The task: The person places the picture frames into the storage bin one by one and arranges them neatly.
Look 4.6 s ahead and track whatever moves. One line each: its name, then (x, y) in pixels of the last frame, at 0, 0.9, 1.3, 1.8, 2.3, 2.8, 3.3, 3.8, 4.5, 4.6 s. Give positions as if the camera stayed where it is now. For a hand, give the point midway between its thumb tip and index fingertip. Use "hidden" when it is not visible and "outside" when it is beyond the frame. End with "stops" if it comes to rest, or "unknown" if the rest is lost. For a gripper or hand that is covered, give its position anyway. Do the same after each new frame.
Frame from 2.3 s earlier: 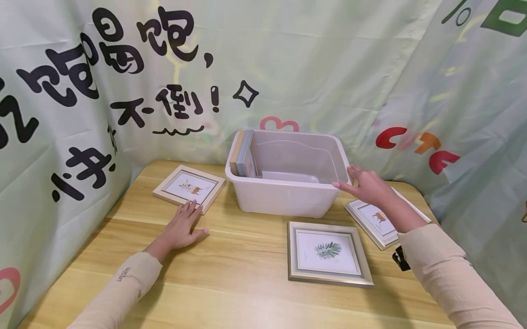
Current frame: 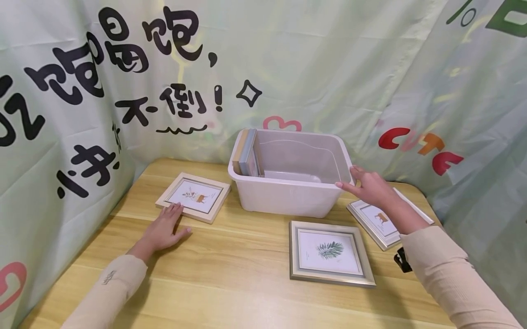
light wooden picture frame with deer print: (194, 196) (195, 204) (197, 206) stops
left hand: (189, 219) (196, 233) (201, 237) (206, 236) (182, 213) (175, 216) (174, 217) (174, 220) (171, 212) (171, 210)

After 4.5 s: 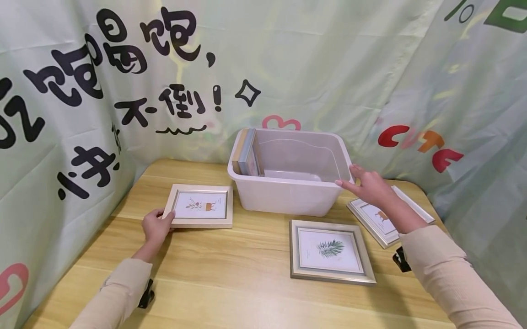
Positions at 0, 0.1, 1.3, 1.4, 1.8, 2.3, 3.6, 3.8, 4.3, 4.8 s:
light wooden picture frame with deer print: (199, 206) (200, 205) (202, 191) (202, 190) (202, 187) (201, 184) (198, 160) (198, 153) (198, 138) (204, 118)
left hand: (172, 212) (171, 210) (171, 182) (172, 181) (178, 174) (187, 172) (187, 141) (184, 133) (181, 119) (182, 96)

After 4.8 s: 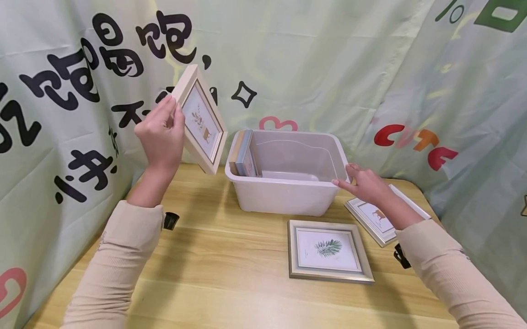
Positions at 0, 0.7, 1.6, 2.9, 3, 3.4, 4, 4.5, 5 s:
light wooden picture frame with deer print: (200, 120) (228, 107) (254, 125) (258, 152) (259, 153) (258, 154) stops
left hand: (178, 98) (207, 81) (241, 105) (261, 145) (261, 148) (260, 151) (260, 160) (260, 158) (263, 141)

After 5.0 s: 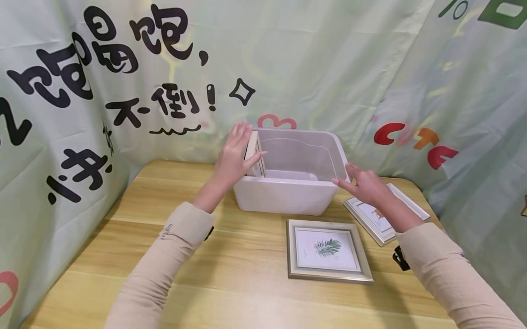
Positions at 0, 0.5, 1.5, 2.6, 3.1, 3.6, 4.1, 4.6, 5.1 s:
left hand: (262, 140) (239, 156) (237, 168) stops

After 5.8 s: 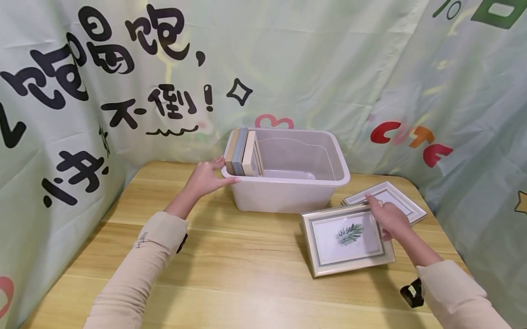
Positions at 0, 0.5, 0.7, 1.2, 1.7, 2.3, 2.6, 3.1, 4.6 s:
silver picture frame with green leaf print: (348, 239) (363, 227) (368, 223) (373, 229) (373, 237) (374, 218) (381, 212) (389, 194) (358, 119)
right hand: (380, 205) (395, 194) (402, 189) (403, 189) (402, 191) (400, 183) (406, 178) (417, 171) (393, 97)

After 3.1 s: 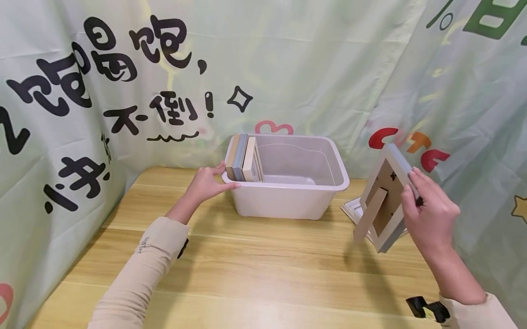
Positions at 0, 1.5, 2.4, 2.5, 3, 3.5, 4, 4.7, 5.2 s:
silver picture frame with green leaf print: (388, 198) (356, 126) (306, 145) (302, 150) (289, 155) (280, 158) (276, 158) (262, 158) (257, 158)
right hand: (415, 176) (389, 105) (324, 130) (318, 134) (299, 147) (283, 152) (276, 157) (258, 161) (250, 162)

